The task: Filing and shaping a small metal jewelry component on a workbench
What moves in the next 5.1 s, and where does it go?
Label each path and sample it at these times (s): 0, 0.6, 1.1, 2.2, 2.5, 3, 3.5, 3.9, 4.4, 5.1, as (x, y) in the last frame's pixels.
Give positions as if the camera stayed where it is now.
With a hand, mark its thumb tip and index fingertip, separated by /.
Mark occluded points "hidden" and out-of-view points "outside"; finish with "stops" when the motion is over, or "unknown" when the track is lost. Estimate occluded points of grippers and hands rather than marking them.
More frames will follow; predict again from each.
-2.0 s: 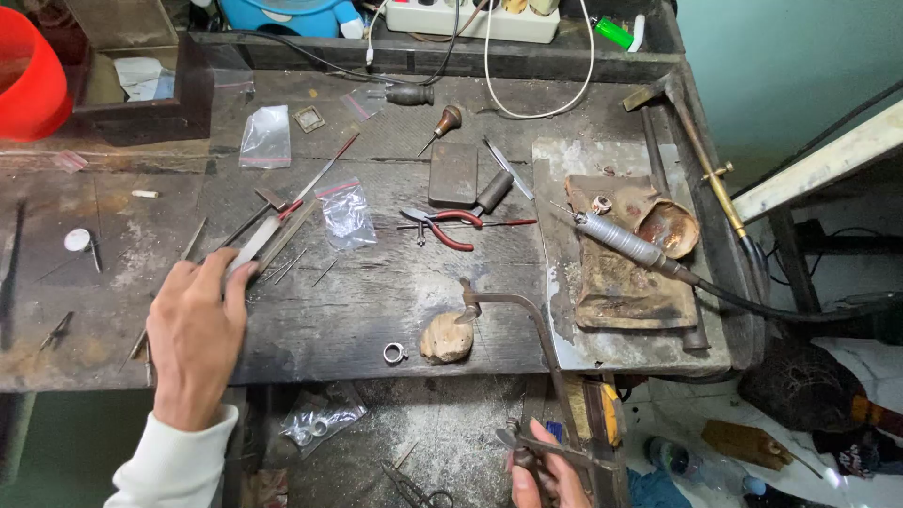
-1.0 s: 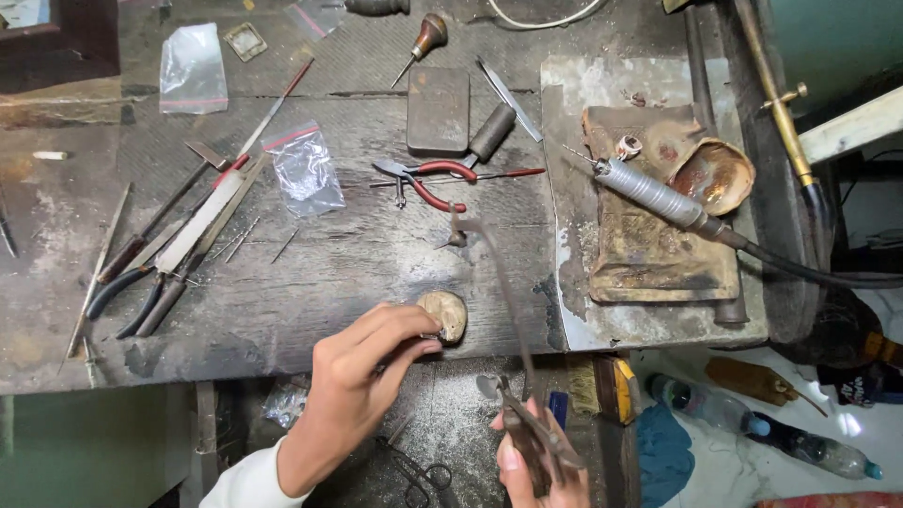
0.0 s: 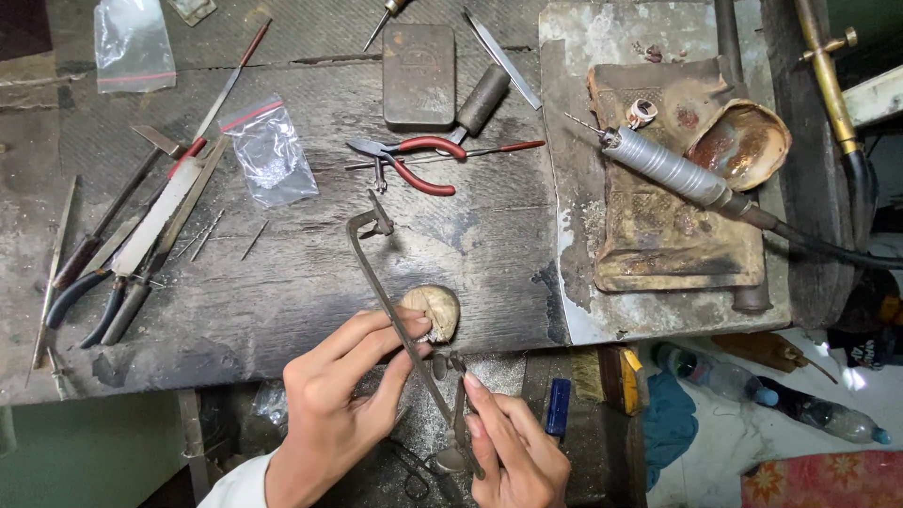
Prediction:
jeweler's saw: (409, 341) (409, 341) (409, 343) (408, 331) (415, 342) (419, 367) (420, 359) (413, 334) (434, 395) (441, 378)
right hand: (479, 415)/(470, 381) (473, 417)/(464, 377) (477, 421)/(462, 385) (467, 418)/(461, 376) (470, 434)/(466, 388) (478, 463)/(471, 412) (477, 444)/(471, 396) (470, 432)/(463, 383) (493, 498)/(487, 445) (510, 489)/(492, 425)

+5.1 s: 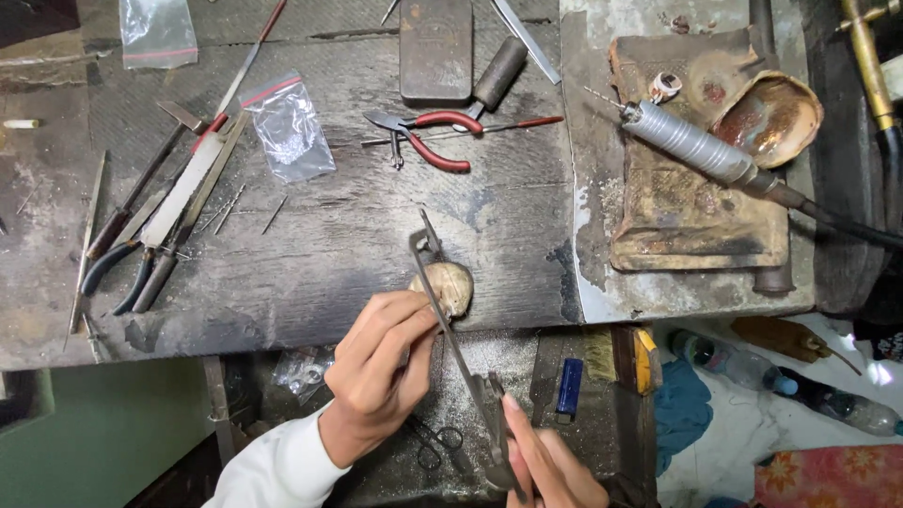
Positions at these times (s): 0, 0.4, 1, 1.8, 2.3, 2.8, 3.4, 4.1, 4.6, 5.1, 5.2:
jeweler's saw: (456, 353) (427, 333) (435, 321) (416, 319) (413, 311) (416, 309) (416, 311) (416, 312) (455, 356) (425, 307) (438, 337)
left hand: (437, 320)/(436, 317) (434, 315)/(424, 327) (437, 314)/(442, 297) (436, 316)/(437, 296) (438, 320)/(438, 301) (439, 322)/(438, 301) (436, 324)/(438, 307) (437, 325)/(440, 295) stops
right hand: (522, 460)/(505, 398) (500, 418)/(493, 377) (502, 405)/(497, 367) (485, 396)/(484, 361) (483, 392)/(478, 358) (480, 394)/(476, 356) (477, 394)/(476, 357) (477, 391)/(473, 356) (496, 447)/(502, 389) (475, 396)/(473, 355) (484, 429)/(484, 382)

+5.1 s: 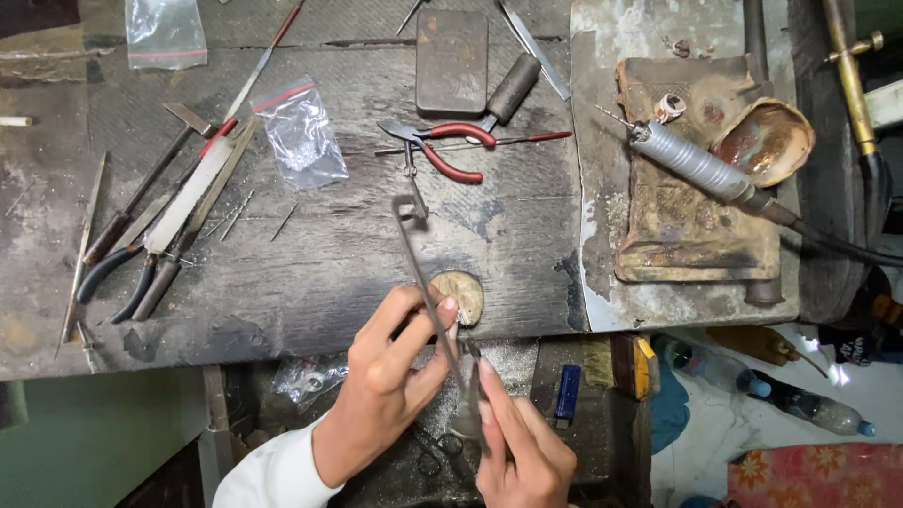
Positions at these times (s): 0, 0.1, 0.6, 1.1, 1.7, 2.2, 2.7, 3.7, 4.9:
jeweler's saw: (435, 317) (445, 347) (451, 355) (441, 344) (427, 318) (450, 368) (435, 332) (433, 344) (442, 347)
right hand: (485, 406)/(483, 366) (491, 437)/(492, 391) (490, 458)/(493, 403) (493, 429)/(490, 381) (484, 411)/(483, 368) (502, 469)/(499, 407) (490, 425)/(490, 380) (492, 430)/(492, 384) (516, 433)/(513, 396)

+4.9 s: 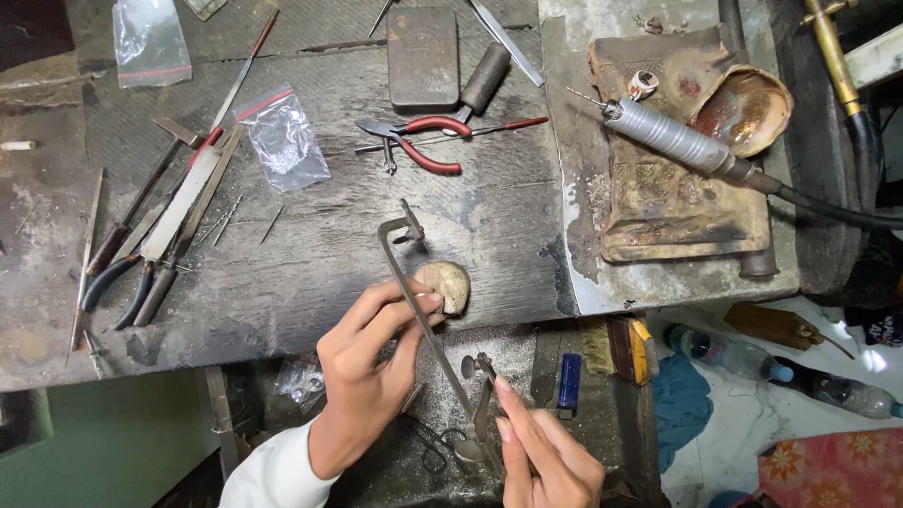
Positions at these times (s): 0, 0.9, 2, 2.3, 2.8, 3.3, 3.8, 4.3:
jeweler's saw: (430, 336) (409, 309) (405, 309) (404, 311) (411, 320) (430, 340) (431, 339) (422, 327)
right hand: (506, 418)/(502, 381) (483, 392)/(476, 357) (480, 390)/(474, 353) (482, 388)/(475, 352) (484, 395)/(477, 356) (500, 416)/(488, 374) (501, 415)/(491, 376) (490, 412)/(482, 361)

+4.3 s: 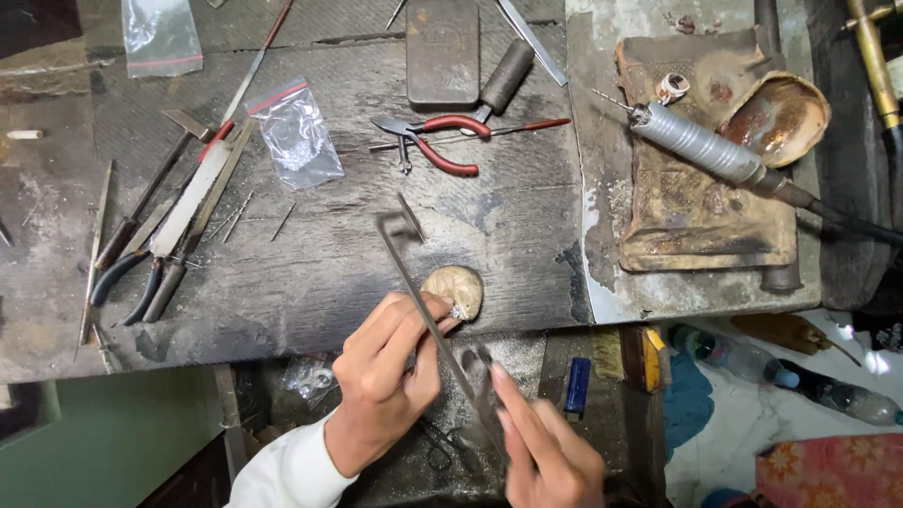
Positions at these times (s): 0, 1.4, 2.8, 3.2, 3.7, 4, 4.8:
jeweler's saw: (435, 332) (428, 315) (455, 363) (469, 346) (474, 344) (473, 341) (464, 339)
silver ring: (459, 312) (458, 313) (457, 314) (456, 312) (453, 315) (443, 323) (443, 318)
left hand: (439, 312)/(446, 313) (439, 311)/(446, 318) (433, 312)/(446, 310) (444, 319)/(443, 314) (452, 326)/(445, 323) (451, 327)/(443, 314) (445, 321)/(444, 299)
right hand: (502, 420)/(495, 370) (491, 406)/(487, 362) (520, 464)/(510, 409) (533, 447)/(519, 402) (542, 441)/(527, 407) (536, 444)/(522, 404) (533, 435)/(519, 400)

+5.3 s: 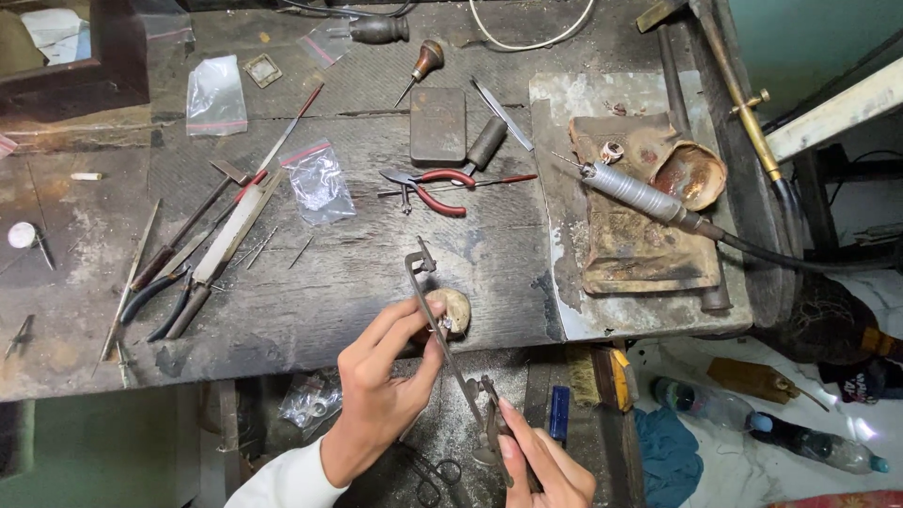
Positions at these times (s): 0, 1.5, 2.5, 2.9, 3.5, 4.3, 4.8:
jeweler's saw: (446, 350) (419, 326) (423, 323) (425, 323) (427, 328) (429, 332) (442, 333)
left hand: (433, 331)/(440, 309) (436, 331)/(444, 313) (443, 334)/(446, 312) (442, 334)/(445, 311) (442, 336)/(444, 310) (442, 334)/(446, 309) (442, 332)/(441, 329)
right hand: (511, 432)/(504, 404) (483, 400)/(478, 368) (480, 398)/(475, 367) (482, 399)/(477, 368) (484, 405)/(480, 374) (482, 408)/(478, 376) (486, 421)/(483, 385)

